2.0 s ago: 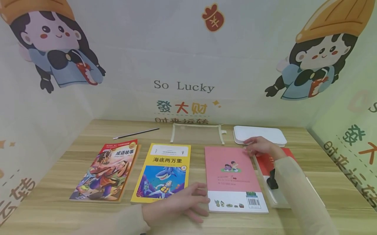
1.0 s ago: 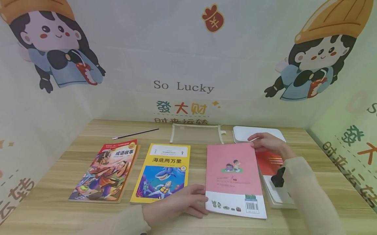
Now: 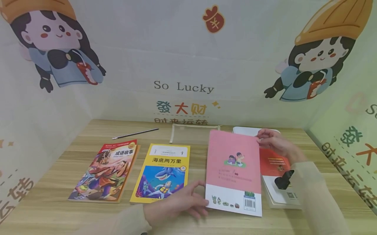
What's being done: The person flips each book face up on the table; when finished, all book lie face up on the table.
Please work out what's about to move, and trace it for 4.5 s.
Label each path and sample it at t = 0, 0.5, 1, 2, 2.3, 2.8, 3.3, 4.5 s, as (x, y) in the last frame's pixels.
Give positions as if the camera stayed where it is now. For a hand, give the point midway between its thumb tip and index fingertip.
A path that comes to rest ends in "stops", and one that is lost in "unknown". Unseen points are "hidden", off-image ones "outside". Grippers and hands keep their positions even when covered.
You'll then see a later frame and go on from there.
pink book: (234, 172) (233, 168) (236, 162) (236, 159) (232, 155) (227, 153) (226, 153) (221, 159)
left hand: (203, 189) (198, 178) (199, 177) (202, 183) (203, 184) (195, 169) (192, 168) (182, 152)
right hand: (248, 137) (246, 132) (249, 125) (252, 121) (250, 120) (248, 124) (244, 128) (241, 144)

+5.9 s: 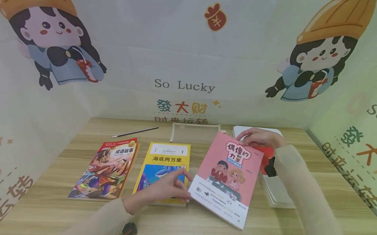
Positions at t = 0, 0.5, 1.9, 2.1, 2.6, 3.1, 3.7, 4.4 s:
left hand: (188, 182) (190, 186) (191, 185) (191, 185) (192, 187) (194, 188) (193, 188) (214, 184)
right hand: (231, 142) (224, 144) (233, 146) (234, 148) (232, 152) (229, 150) (229, 150) (254, 144)

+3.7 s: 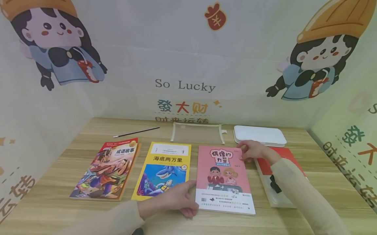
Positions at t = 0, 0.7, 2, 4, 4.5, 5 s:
red and white book: (284, 176) (284, 176) (284, 176) (288, 174) (292, 171) (291, 169)
left hand: (194, 187) (215, 184) (257, 188) (265, 195) (266, 191) (264, 185)
right hand: (230, 150) (254, 144) (279, 149) (284, 145) unknown

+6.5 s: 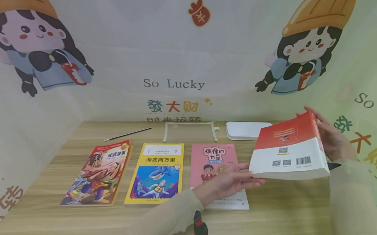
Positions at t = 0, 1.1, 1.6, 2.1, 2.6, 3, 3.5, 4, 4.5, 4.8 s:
red and white book: (289, 147) (283, 145) (281, 142) (274, 143) (270, 143) (272, 149) (276, 157) (282, 166) (282, 168) (281, 170)
left hand: (248, 166) (243, 164) (246, 168) (241, 162) (236, 158) (240, 165) (250, 178) (261, 188) (264, 188) (265, 191)
right hand: (295, 114) (298, 116) (294, 117) (288, 121) (284, 124) (282, 124) (279, 128) unknown

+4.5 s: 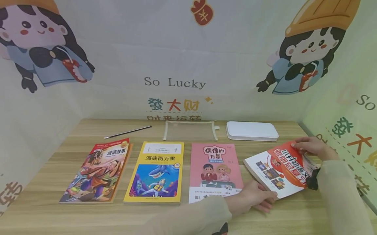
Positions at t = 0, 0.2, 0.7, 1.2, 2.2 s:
left hand: (263, 188) (264, 191) (254, 177) (239, 156) unknown
right hand: (281, 142) (278, 144) (288, 148) (302, 163) unknown

